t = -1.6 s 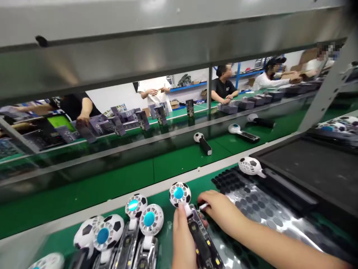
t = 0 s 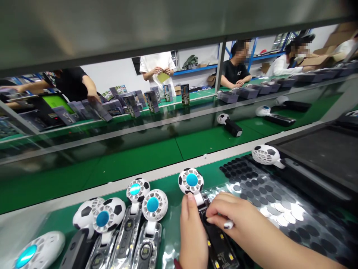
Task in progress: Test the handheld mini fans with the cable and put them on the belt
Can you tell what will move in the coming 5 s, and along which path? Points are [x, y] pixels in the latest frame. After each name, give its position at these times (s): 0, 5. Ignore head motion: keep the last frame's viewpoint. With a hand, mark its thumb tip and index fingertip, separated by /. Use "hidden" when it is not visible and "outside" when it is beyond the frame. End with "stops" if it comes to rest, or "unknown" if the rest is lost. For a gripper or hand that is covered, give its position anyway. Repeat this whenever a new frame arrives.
soccer-ball mini fan: [204, 213] [223, 125]
white charging cable: [228, 225] [228, 202]
right hand: [215, 215]/[211, 224] [214, 201]/[205, 201]

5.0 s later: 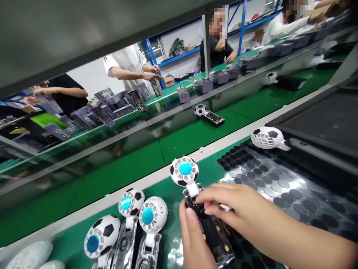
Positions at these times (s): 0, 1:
white charging cable: [225, 208] [220, 219]
right hand: [210, 207]/[198, 212] [210, 211]/[201, 223]

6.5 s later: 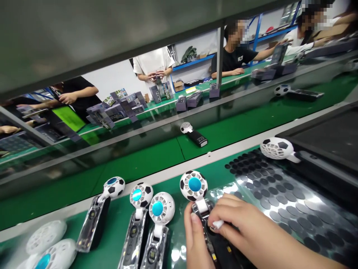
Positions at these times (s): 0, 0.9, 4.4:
white charging cable: [218, 224] [217, 211] [221, 188]
right hand: [215, 221]/[211, 232] [213, 220]/[208, 202] [218, 183]/[217, 181]

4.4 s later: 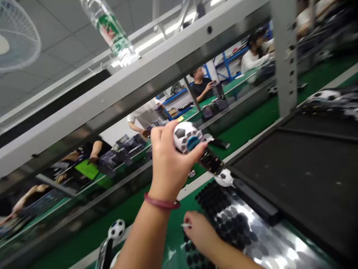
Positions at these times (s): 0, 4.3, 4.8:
soccer-ball mini fan: [200, 151] hidden [184, 172]
left hand: [203, 144]/[181, 124] [337, 123]/[336, 108] outside

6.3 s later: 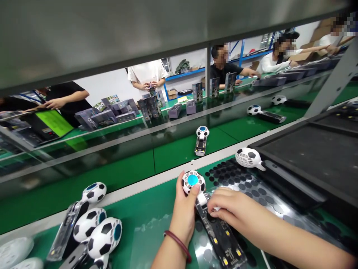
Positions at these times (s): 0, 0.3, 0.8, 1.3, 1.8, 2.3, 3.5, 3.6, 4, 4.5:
soccer-ball mini fan: [208, 213] [208, 213] [209, 212] [209, 211] [210, 187] hidden [182, 143] stops
white-headed mini fan with black handle: hidden hidden hidden [132, 249] [132, 249] hidden hidden hidden [194, 220] [197, 231]
white charging cable: [215, 210] [216, 212] [217, 213] [218, 203] [223, 190] [207, 207] [217, 203] [221, 203] [235, 231] [213, 209]
left hand: [196, 182]/[185, 173] [196, 182]/[185, 172] [197, 182]/[186, 173] [196, 181]/[183, 172] [212, 188]/[203, 175] unknown
right hand: [214, 207]/[210, 217] [213, 211]/[212, 219] [216, 212]/[213, 220] [214, 211]/[203, 190] [225, 180]/[219, 174] [207, 211]/[204, 213] [222, 206]/[222, 209] [221, 206]/[222, 209] [230, 252]/[222, 240] [204, 216]/[205, 223]

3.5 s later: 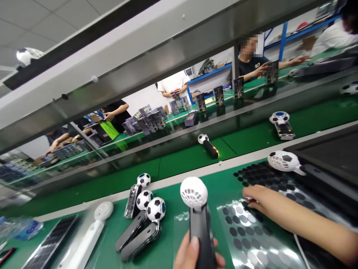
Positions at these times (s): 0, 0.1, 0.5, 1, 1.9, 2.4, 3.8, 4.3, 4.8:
white-headed mini fan with black handle: hidden hidden [223, 202] [226, 212] [228, 212] [228, 214] [221, 218] [185, 186] [192, 151]
white charging cable: [246, 200] [250, 199] [258, 213] [240, 197] [239, 216] [241, 221] [235, 219] [258, 177] [220, 204]
right hand: [251, 202]/[251, 205] [250, 202]/[251, 204] [253, 226]/[246, 217] [232, 202]/[233, 206] [238, 213]/[237, 220] [242, 217]/[238, 224] [238, 217]/[239, 226] [254, 182]/[254, 182] [221, 204]/[218, 209]

